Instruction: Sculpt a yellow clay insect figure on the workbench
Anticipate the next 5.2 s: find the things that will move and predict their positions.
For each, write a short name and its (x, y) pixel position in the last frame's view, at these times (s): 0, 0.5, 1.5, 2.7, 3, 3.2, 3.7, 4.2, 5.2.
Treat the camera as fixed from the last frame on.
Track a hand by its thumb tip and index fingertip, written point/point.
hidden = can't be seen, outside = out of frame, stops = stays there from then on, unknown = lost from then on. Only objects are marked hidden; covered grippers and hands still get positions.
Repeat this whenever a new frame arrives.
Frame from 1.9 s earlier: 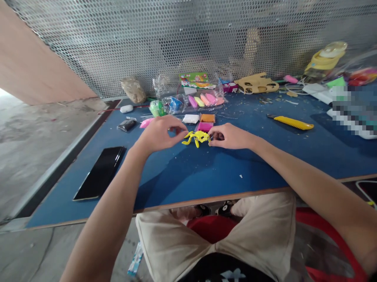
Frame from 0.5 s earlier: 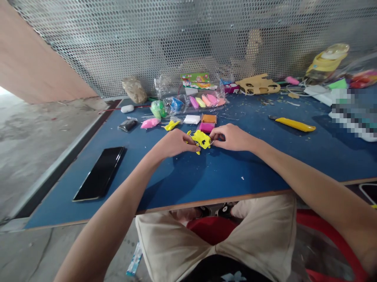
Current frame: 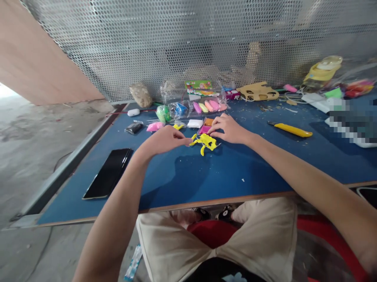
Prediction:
left hand: (193, 143)/(186, 149) (193, 144)/(192, 145) (198, 141)/(197, 139) (195, 139)/(193, 137) (196, 139)/(200, 134) (194, 140)/(200, 129) (196, 140)/(206, 128) (196, 134)/(195, 137) (202, 130)/(201, 134)
right hand: (210, 135)/(208, 136) (207, 138)/(204, 138) (208, 134)/(205, 133) (206, 136)/(205, 135) (207, 135)/(206, 135) (207, 134)/(207, 134) (208, 133)/(206, 133) (210, 132)/(208, 132) (208, 133)/(206, 121)

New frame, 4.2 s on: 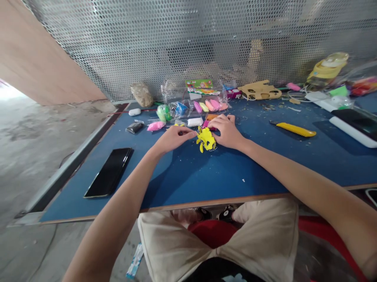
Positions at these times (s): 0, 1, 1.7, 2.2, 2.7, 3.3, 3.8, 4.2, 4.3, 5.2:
left hand: (196, 133)/(195, 137) (202, 130)/(201, 133) (204, 135)/(204, 127) (207, 136)/(202, 119) (203, 127)/(201, 123) (206, 134)/(205, 129) (206, 135)/(204, 133) (204, 133)/(202, 130) (204, 133)/(202, 130) (201, 130)/(200, 132)
right hand: (210, 132)/(208, 131) (208, 133)/(206, 120) (206, 132)/(209, 111) (207, 130)/(210, 111) (206, 131)/(210, 112) (206, 133)/(209, 113) (206, 141)/(206, 118) (207, 146)/(205, 118) (206, 146)/(205, 119) (215, 142)/(204, 122)

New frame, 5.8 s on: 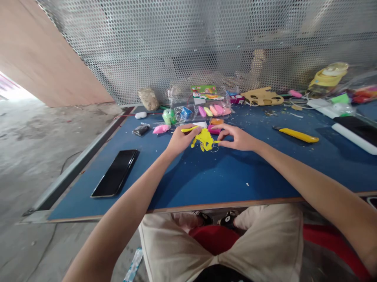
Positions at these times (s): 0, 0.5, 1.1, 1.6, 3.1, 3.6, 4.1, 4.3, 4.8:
yellow clay insect figure: (205, 139) (209, 147) (210, 151) (210, 149) (213, 146) stops
yellow clay in clear plastic wrapper: (180, 131) (180, 131) (180, 131) (180, 131) (180, 131) (180, 131) (180, 131) (181, 129) (186, 121)
left hand: (202, 128)/(202, 133) (209, 138)/(207, 142) (209, 143)/(205, 146) (203, 136)/(201, 143) (200, 130)/(201, 125) (202, 147)/(210, 138) (188, 126)/(190, 124) (184, 130)/(181, 128) (182, 123)/(182, 123)
right hand: (220, 145)/(210, 130) (224, 154)/(210, 136) (213, 147)/(206, 144) (216, 142)/(211, 138) (219, 139)/(208, 141) (216, 134)/(210, 130) (217, 135)/(211, 133) (217, 135)/(212, 133) (219, 130)/(215, 130)

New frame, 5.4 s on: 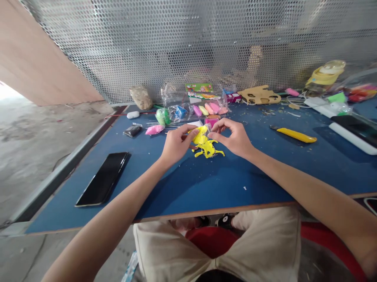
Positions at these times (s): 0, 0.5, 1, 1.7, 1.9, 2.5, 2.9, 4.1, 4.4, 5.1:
yellow clay in clear plastic wrapper: (200, 135) (197, 133) (200, 134) (198, 131) (198, 133) (199, 137) (199, 138) (205, 138) (208, 139) (196, 127)
left hand: (198, 132)/(200, 131) (194, 130)/(195, 129) (196, 131)/(198, 128) (200, 136)/(198, 126) (200, 135)/(201, 128) (203, 135)/(204, 132) (204, 138)/(203, 135) (206, 135)/(205, 133) (208, 139)/(208, 135) (192, 129)/(191, 124)
right hand: (209, 135)/(212, 133) (210, 134)/(212, 132) (208, 134)/(210, 134) (211, 132)/(213, 137) (212, 131)/(208, 132) (207, 137)/(205, 132) (205, 141)/(204, 136) (208, 139)/(206, 133) (208, 137)/(206, 135) (231, 116)/(221, 123)

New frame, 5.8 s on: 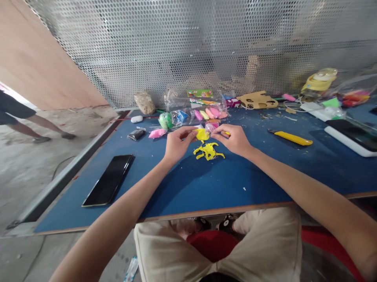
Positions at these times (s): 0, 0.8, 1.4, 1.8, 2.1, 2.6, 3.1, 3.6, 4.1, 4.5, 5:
yellow clay in clear plastic wrapper: (203, 134) (202, 141) (205, 144) (204, 139) (177, 134) (174, 138) stops
small piece of yellow clay: (227, 134) hidden hidden (224, 138) (239, 120) (229, 126) (218, 133) (207, 140) (212, 137) (211, 134) (215, 132)
left hand: (198, 133)/(198, 130) (204, 146)/(204, 140) (207, 148)/(201, 141) (209, 145)/(205, 136) (182, 136)/(180, 130) (183, 129)/(178, 119) (211, 146)/(217, 135) (207, 141)/(207, 134) (205, 143)/(211, 140) (202, 137)/(207, 134) (203, 141)/(206, 138)
right hand: (212, 137)/(212, 136) (217, 139)/(208, 141) (210, 149)/(209, 148) (209, 143)/(210, 142) (236, 113)/(234, 118) (224, 119)/(232, 132) (221, 118)/(205, 133) (207, 142)/(200, 136) (209, 141)/(207, 136) (212, 135)/(208, 128) (212, 137)/(210, 133)

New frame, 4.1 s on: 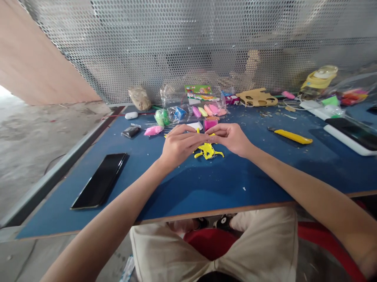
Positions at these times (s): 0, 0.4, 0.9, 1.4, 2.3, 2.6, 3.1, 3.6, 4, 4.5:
small piece of yellow clay: (211, 136) (210, 132) (215, 130) (212, 132) (210, 141) (210, 141) (208, 144) (208, 145) (208, 144) hidden
left hand: (204, 141)/(210, 139) (201, 136)/(206, 132) (202, 139)/(205, 137) (203, 162)/(209, 152) (203, 161)/(206, 156) (203, 161)/(207, 158) (203, 167)/(206, 162) (202, 161)/(206, 160) (198, 153)/(203, 149) (203, 158)/(206, 154)
right hand: (208, 140)/(206, 135) (211, 133)/(207, 126) (211, 135)/(209, 131) (214, 131)/(206, 130) (211, 143)/(209, 140) (211, 143)/(209, 139) (211, 146)/(210, 145) (211, 147)/(208, 146) (211, 144)/(209, 142) (210, 143)/(208, 142)

